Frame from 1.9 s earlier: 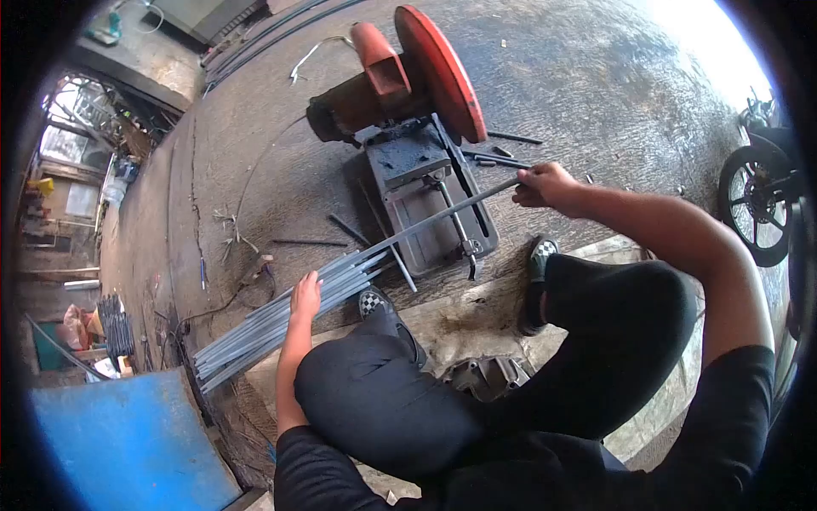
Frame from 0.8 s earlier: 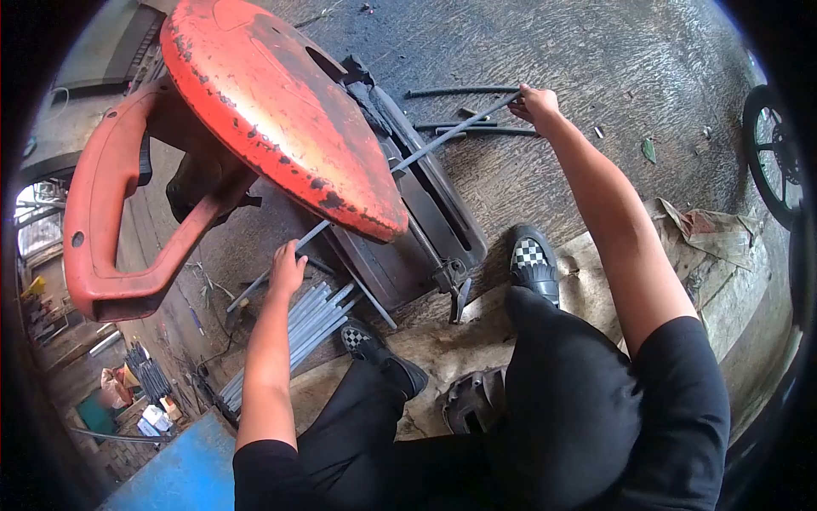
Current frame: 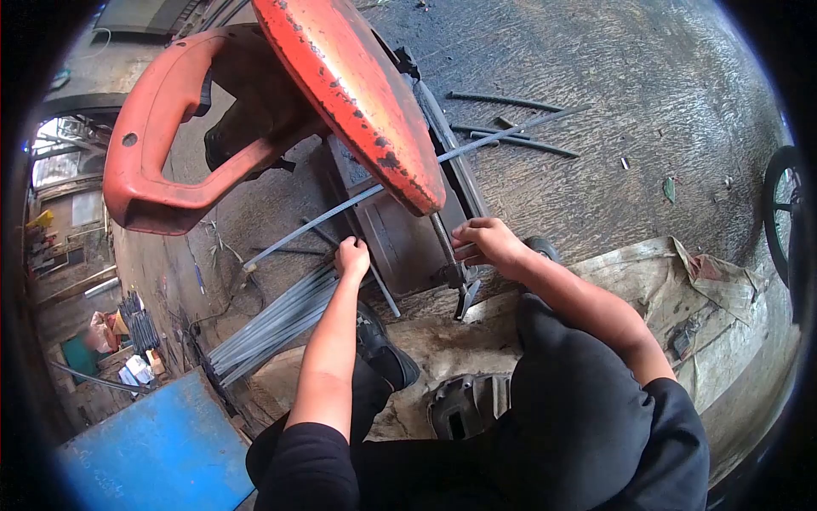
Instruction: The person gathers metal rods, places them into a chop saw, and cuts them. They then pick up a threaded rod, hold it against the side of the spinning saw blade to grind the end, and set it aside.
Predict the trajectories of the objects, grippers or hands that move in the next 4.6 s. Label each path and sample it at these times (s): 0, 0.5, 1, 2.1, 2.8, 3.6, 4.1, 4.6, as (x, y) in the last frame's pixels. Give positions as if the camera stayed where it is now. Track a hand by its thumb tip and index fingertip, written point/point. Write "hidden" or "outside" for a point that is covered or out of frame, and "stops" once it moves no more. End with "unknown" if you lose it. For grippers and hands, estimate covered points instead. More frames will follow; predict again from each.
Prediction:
short gray metal rod: (382, 286) (344, 326) (527, 178) (524, 138) (531, 135) (535, 133) (527, 134) (522, 130)
left hand: (360, 237)/(356, 245) (348, 329)/(343, 335) (442, 234)/(431, 205) (306, 216)/(319, 215) (328, 209)/(336, 209) (331, 205)/(340, 208) (328, 208)/(335, 209) (328, 208)/(332, 211)
right hand: (459, 228)/(454, 232) (440, 270)/(437, 275) (532, 160)/(522, 164) (563, 117)/(557, 119) (563, 115)/(558, 115) (572, 111)/(571, 113) (564, 110)/(566, 114) (561, 107)/(558, 110)

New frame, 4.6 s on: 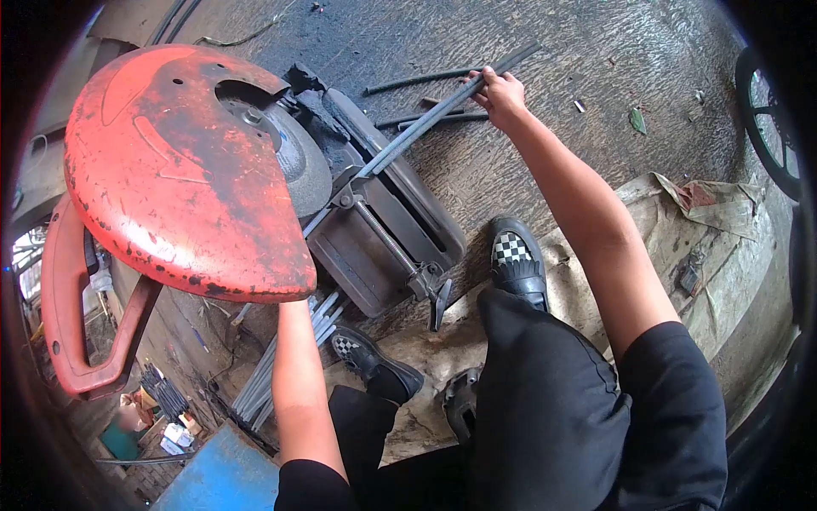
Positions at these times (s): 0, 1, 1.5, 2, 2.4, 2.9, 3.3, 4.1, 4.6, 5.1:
long gray metal rod: (363, 172) (364, 173) (373, 161) stops
red chop saw head with handle: (174, 192) (174, 192) (304, 222) (318, 221) stops

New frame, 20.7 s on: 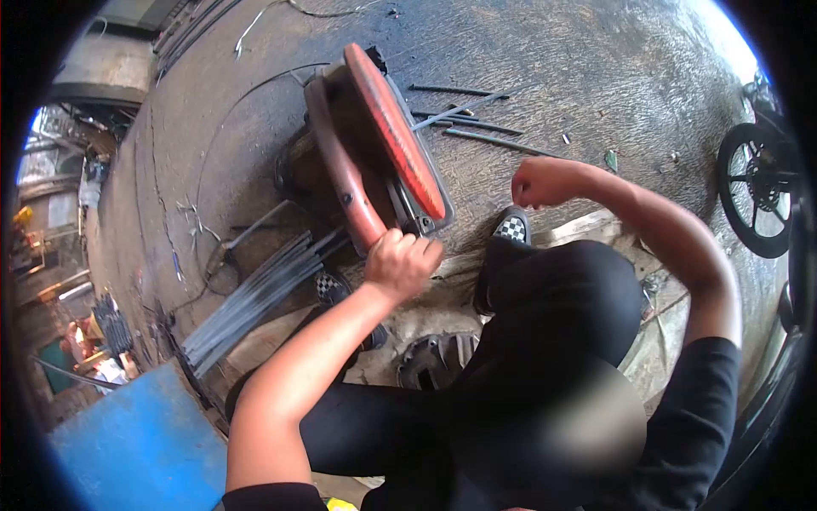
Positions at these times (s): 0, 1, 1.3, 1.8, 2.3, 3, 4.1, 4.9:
short gray metal rod: (507, 146) (507, 146) (507, 146) (507, 146) (507, 146) (507, 146) (497, 118) (483, 114)
red chop saw head with handle: (373, 143) (366, 154) (376, 155) (390, 142) (397, 134) (382, 133) stops
left hand: (441, 251)/(430, 253) (431, 253)/(426, 254) (435, 258)/(430, 257) (435, 251)/(436, 246) (435, 248)/(440, 240) (429, 255)/(428, 246) (431, 241)/(435, 233) (431, 240)/(435, 232)
right hand: (521, 202)/(522, 201) (411, 243)/(412, 238) (416, 245)/(420, 242) (425, 235)/(432, 240) (439, 237)/(433, 245) (576, 134)/(579, 136) (524, 102)/(521, 110) (510, 100)/(505, 105)

